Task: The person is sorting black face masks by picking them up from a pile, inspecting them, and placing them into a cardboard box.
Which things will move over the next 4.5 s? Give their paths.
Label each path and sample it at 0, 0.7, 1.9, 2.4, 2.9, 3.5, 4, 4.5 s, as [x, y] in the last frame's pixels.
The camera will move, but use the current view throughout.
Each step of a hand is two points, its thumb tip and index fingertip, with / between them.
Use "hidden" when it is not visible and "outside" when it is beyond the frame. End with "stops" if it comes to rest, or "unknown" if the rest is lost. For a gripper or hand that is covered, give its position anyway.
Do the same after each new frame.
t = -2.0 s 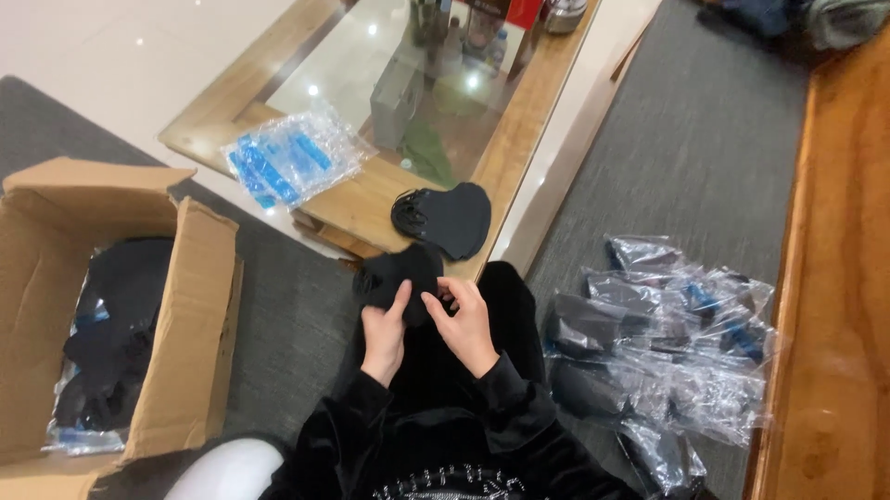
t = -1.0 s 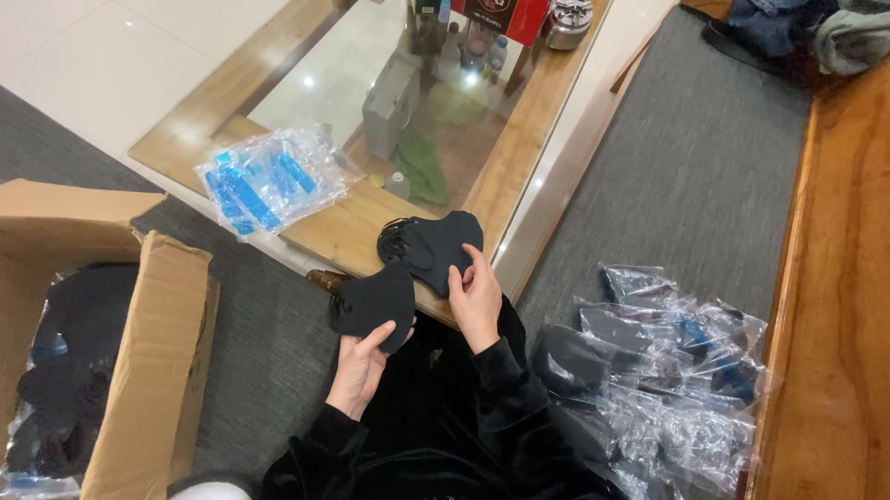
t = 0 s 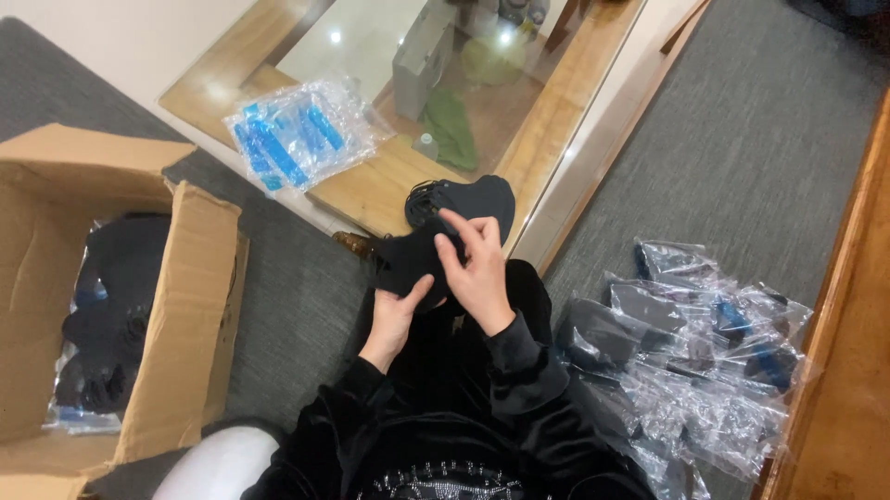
small bunch of black face masks: [414, 261] [398, 263] [396, 256] [401, 255] [411, 258] [416, 259] [406, 262] [396, 261]
black face mask: [416, 257] [429, 227] [467, 210] [469, 210] [470, 205] [470, 205] [470, 205] hidden
black face mask: hidden hidden hidden hidden hidden hidden [412, 256] [456, 208]
left hand: [438, 279]/[426, 256] [415, 268]/[413, 252] [403, 260]/[412, 261] [407, 262]/[415, 262] [422, 273]/[422, 266] [426, 271]/[427, 269] [411, 271]/[414, 270] [406, 266]/[410, 260]
right hand: [439, 241]/[442, 212] [459, 246]/[463, 237] [489, 238]/[495, 218] [489, 238]/[495, 217] [459, 242]/[466, 215] [438, 253]/[449, 219] [422, 279]/[429, 270] [473, 233]/[473, 231]

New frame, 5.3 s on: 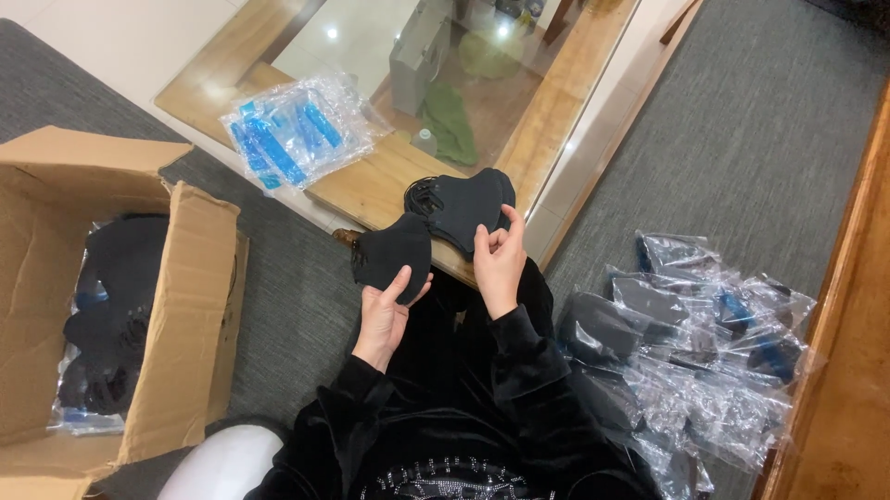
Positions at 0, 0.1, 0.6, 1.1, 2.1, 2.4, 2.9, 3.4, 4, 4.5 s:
black face mask: hidden hidden hidden hidden [394, 250] [454, 201] [466, 207] stops
right hand: [486, 231]/[504, 210] [486, 231]/[504, 210] [484, 230]/[497, 210] [481, 229]/[493, 209] [424, 267]/[428, 260] [481, 226]/[478, 221] [487, 230]/[501, 208] [484, 230]/[491, 210] [486, 231]/[492, 211] [429, 275]/[430, 264]

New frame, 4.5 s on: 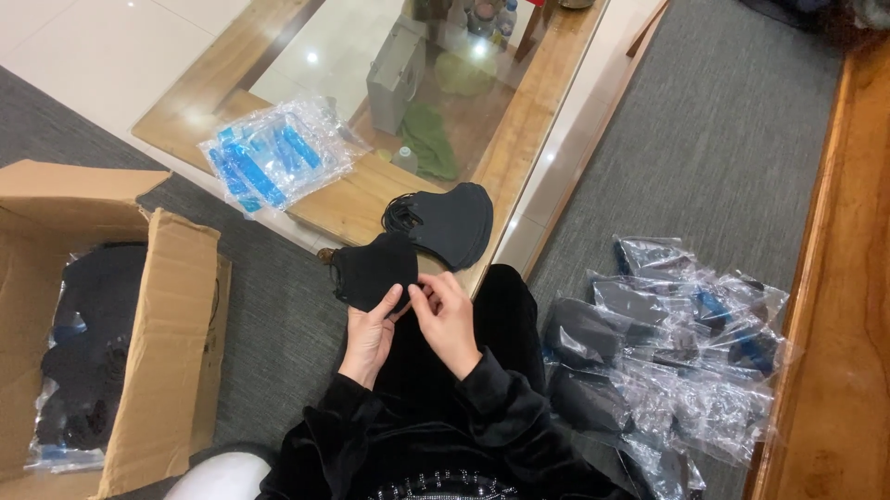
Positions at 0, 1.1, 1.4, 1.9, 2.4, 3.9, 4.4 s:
small bunch of black face masks: [375, 272] [367, 274] [372, 273] [372, 270] [395, 277] [372, 268] [373, 269]
black face mask: [378, 271] [446, 223] [444, 223] [444, 223] [446, 217] hidden hidden
black face mask: hidden hidden hidden hidden [397, 273] [445, 222] [444, 224]
left hand: [397, 286]/[386, 270] [384, 282]/[385, 270] [390, 283]/[391, 271] [384, 279]/[393, 275] [412, 290]/[413, 280] [387, 280]/[393, 274] [386, 280]/[395, 278]
right hand: [412, 289]/[413, 278] [471, 241]/[482, 230] [467, 244]/[475, 227] [467, 244]/[473, 227] [418, 264]/[421, 241] [466, 246]/[484, 220] [462, 245]/[467, 225]

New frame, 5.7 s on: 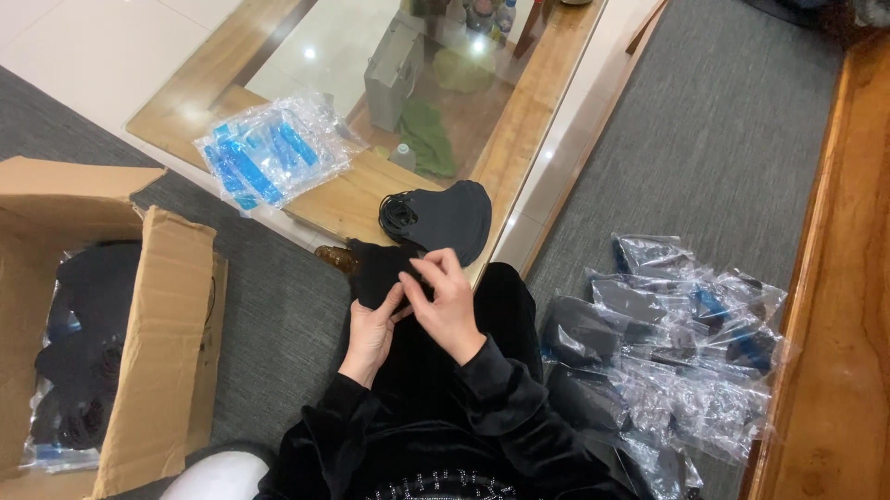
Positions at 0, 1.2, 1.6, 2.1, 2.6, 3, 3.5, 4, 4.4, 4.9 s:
small bunch of black face masks: [385, 272] [369, 270] [374, 269] [383, 271] [388, 269] [382, 270] [449, 216] hidden hidden hidden
thick stack of black face masks: [442, 219] [442, 219] [442, 219] [442, 219] [442, 219] [442, 219] [442, 219] [442, 224] [437, 226] [438, 242]
black face mask: [388, 268] [445, 220] [444, 222] [444, 223] [446, 220] [446, 220] hidden hidden hidden hidden
left hand: [400, 286]/[398, 278] [382, 276]/[392, 276] [385, 279]/[393, 272] [398, 284]/[394, 273] [394, 284]/[389, 273] [389, 289]/[383, 277] [395, 283]/[392, 268] [400, 288]/[397, 274] [416, 255]/[412, 224] [435, 265]/[425, 199]
right hand: [402, 276]/[406, 264] [467, 246]/[491, 217] [464, 246]/[466, 224] [463, 246]/[467, 224] [440, 261]/[440, 248] [406, 288]/[407, 281] [474, 234]/[480, 239] [462, 236]/[509, 207] [449, 244]/[476, 226] [441, 269]/[457, 231]

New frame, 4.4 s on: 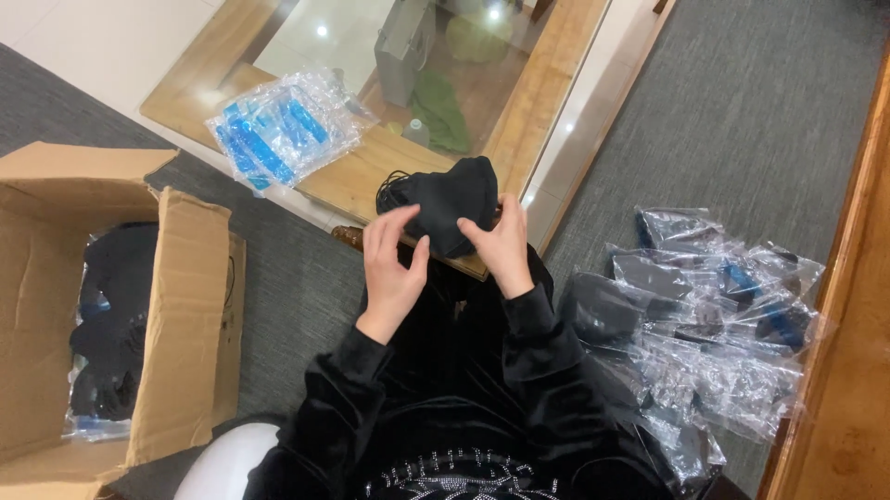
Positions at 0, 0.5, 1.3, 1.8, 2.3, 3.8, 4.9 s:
thick stack of black face masks: [445, 204] [445, 220] [451, 226] [453, 227] [443, 223] [465, 226] [483, 215]
clear plastic bag with blue strip: hidden hidden hidden hidden hidden [292, 130] [395, 184]
left hand: [425, 235]/[420, 203] [445, 245]/[433, 176] [447, 245]/[456, 201] [432, 249]/[461, 201] [404, 207]/[391, 189] [291, 154]/[292, 153] [418, 206]/[417, 204]
right hand: [460, 224]/[487, 205] [451, 249]/[466, 210] [463, 247]/[472, 219] [465, 247]/[474, 220] [449, 235]/[453, 217] [479, 234]/[481, 223] [494, 221]/[505, 212]

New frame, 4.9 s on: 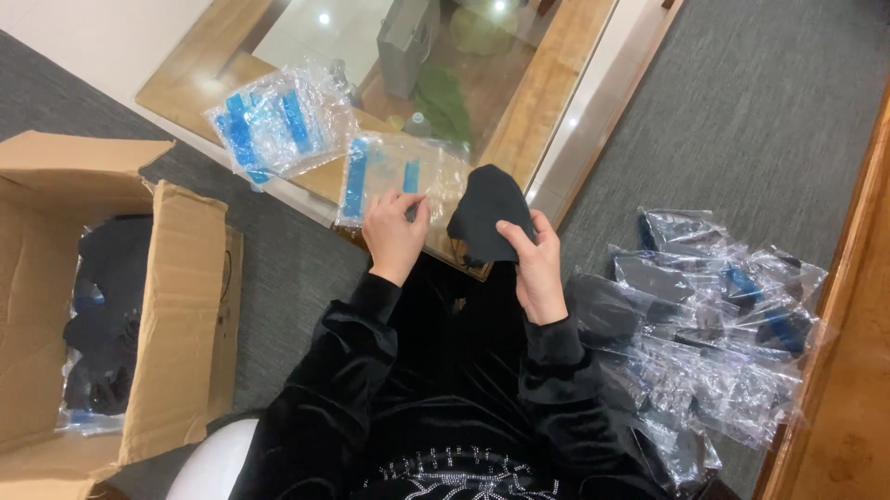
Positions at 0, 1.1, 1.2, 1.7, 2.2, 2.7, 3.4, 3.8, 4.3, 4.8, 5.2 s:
thick stack of black face masks: [489, 215] [482, 241] [479, 243] [467, 260] [470, 237] [464, 220] [420, 233] [473, 226] [663, 234] [726, 322] [726, 322]
clear plastic bag with blue strip: [400, 181] [449, 182] [440, 190] [430, 216] [446, 210] [461, 216] [420, 233] [474, 216] [667, 232] [726, 322] [726, 322]
left hand: [423, 204]/[422, 201] [454, 241]/[392, 202] [434, 226]/[371, 195] [434, 240]/[435, 212] [460, 250]/[460, 219] [478, 277]/[479, 247] [410, 236]/[415, 217] [432, 265]/[431, 236] [431, 270]/[441, 266] [409, 290]/[418, 281] [65, 332]/[57, 314]
right hand: [501, 222]/[512, 213] [493, 226]/[498, 226] [489, 232]/[494, 230] [483, 238]/[488, 242] [507, 221]/[495, 228] [483, 236]/[492, 203] [469, 257]/[555, 198] [462, 254]/[496, 208] [661, 236]/[706, 247] [746, 331]/[836, 365] [535, 265]/[535, 252]

